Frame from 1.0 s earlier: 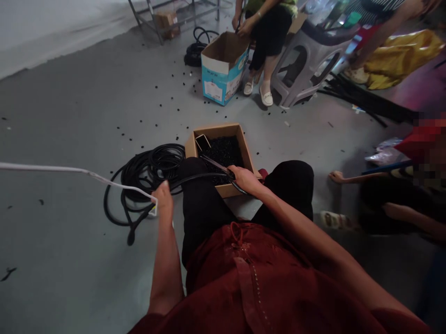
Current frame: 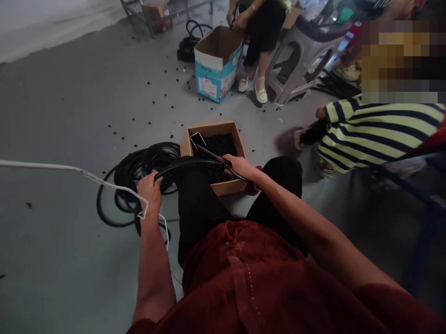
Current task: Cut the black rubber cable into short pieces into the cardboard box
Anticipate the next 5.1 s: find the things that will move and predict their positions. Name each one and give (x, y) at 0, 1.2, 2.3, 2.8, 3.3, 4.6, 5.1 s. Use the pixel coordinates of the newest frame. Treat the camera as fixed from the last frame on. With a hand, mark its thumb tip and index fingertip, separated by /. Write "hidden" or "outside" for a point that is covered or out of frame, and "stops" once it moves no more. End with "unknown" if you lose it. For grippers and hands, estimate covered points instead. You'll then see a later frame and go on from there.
black rubber cable: (143, 174) (149, 167) (162, 145) (163, 137) (165, 137) (165, 143) (164, 144)
large black-handled scissors: (224, 162) (236, 150) (228, 130) (230, 136) (225, 137) hidden (224, 153)
left hand: (158, 177)/(158, 173) (200, 149)/(200, 147) (218, 138)/(219, 144) (214, 127)/(216, 128) (212, 132)/(214, 133) (214, 145)/(215, 147) (214, 147)/(213, 151)
right hand: (228, 169)/(222, 162) (232, 160)/(229, 153) (224, 135)/(224, 134) (224, 138)/(225, 141) (219, 139)/(219, 142) unknown

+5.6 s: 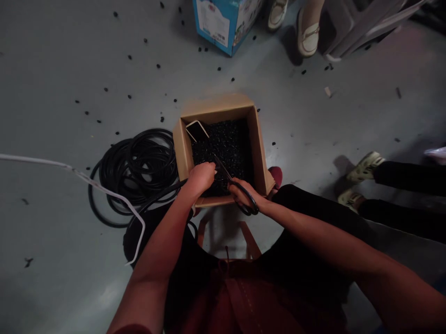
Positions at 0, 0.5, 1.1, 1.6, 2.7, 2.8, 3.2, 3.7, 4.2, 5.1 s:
large black-handled scissors: (232, 181) (238, 165) (230, 169) (229, 169) (230, 174) (228, 180) (228, 181) (229, 171) stops
left hand: (214, 172)/(214, 173) (211, 154)/(214, 148) (211, 151)/(214, 146) (214, 153)/(216, 149) (209, 166)/(207, 169) (208, 171)/(206, 174) (208, 171)/(208, 172) (203, 147)/(204, 146) (209, 150)/(211, 148) (208, 156)/(211, 155)
right hand: (226, 187)/(230, 189) (231, 164)/(231, 170) (219, 177)/(220, 172) (218, 175)/(219, 171) (221, 178)/(227, 181) (220, 183)/(225, 186) (221, 181)/(225, 185) (219, 174)/(221, 175) (219, 171)/(221, 172) (220, 174)/(224, 171)

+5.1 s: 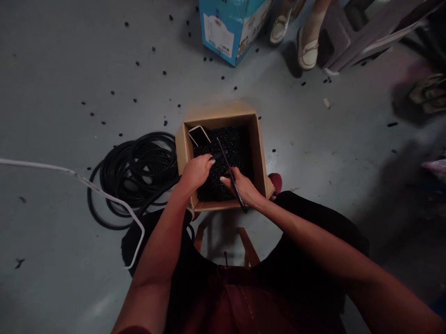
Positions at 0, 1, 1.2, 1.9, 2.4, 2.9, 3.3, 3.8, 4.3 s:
left hand: (211, 161)/(213, 160) (211, 166)/(210, 169) (212, 166)/(212, 169) (210, 152)/(214, 145) (211, 155)/(217, 149) (215, 156)/(219, 152) (216, 160)/(221, 156) (212, 162)/(210, 166) (209, 171)/(206, 173)
right hand: (222, 179)/(226, 176) (225, 184)/(227, 186) (223, 184)/(228, 187) (224, 176)/(226, 168) (222, 179)/(224, 168) (223, 177)/(224, 168) (225, 176)/(226, 175) (229, 174)/(231, 176) unknown

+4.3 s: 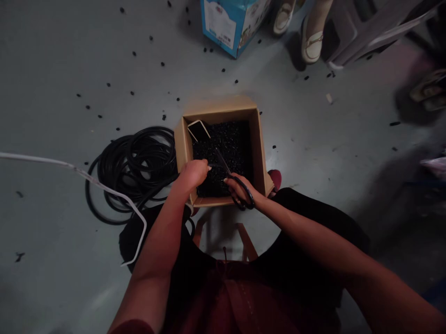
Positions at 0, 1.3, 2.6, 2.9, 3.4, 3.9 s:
left hand: (208, 167)/(205, 169) (213, 150)/(216, 154) stops

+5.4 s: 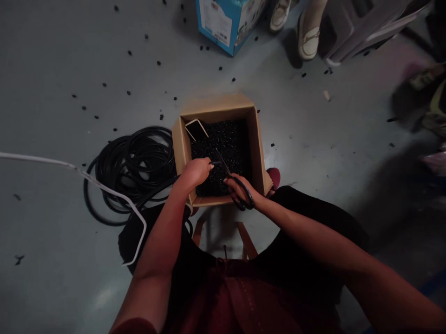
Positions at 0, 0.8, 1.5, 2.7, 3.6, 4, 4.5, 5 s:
left hand: (211, 164)/(210, 168) (211, 148)/(215, 147) (213, 150)/(217, 150) (213, 161)/(213, 165) (212, 151)/(215, 148) (213, 153)/(216, 149) (210, 152)/(212, 152) (207, 156)/(209, 157)

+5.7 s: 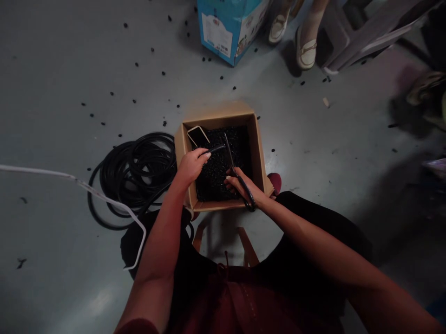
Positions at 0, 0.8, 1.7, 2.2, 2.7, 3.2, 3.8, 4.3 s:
large black-handled scissors: (233, 171) (232, 172) (234, 169) (235, 171) (232, 183) (230, 176) stops
left hand: (208, 154)/(211, 155) (212, 156)/(214, 156) (214, 160)/(217, 162) (213, 159)/(216, 161) (209, 166)/(210, 169) (210, 156)/(213, 156) (213, 158)/(215, 157) (215, 159)/(217, 159)
right hand: (226, 178)/(227, 175) (226, 180)/(225, 176) (226, 174)/(227, 176) (229, 176)/(232, 176) (224, 184)/(229, 188) (222, 181)/(223, 181) stops

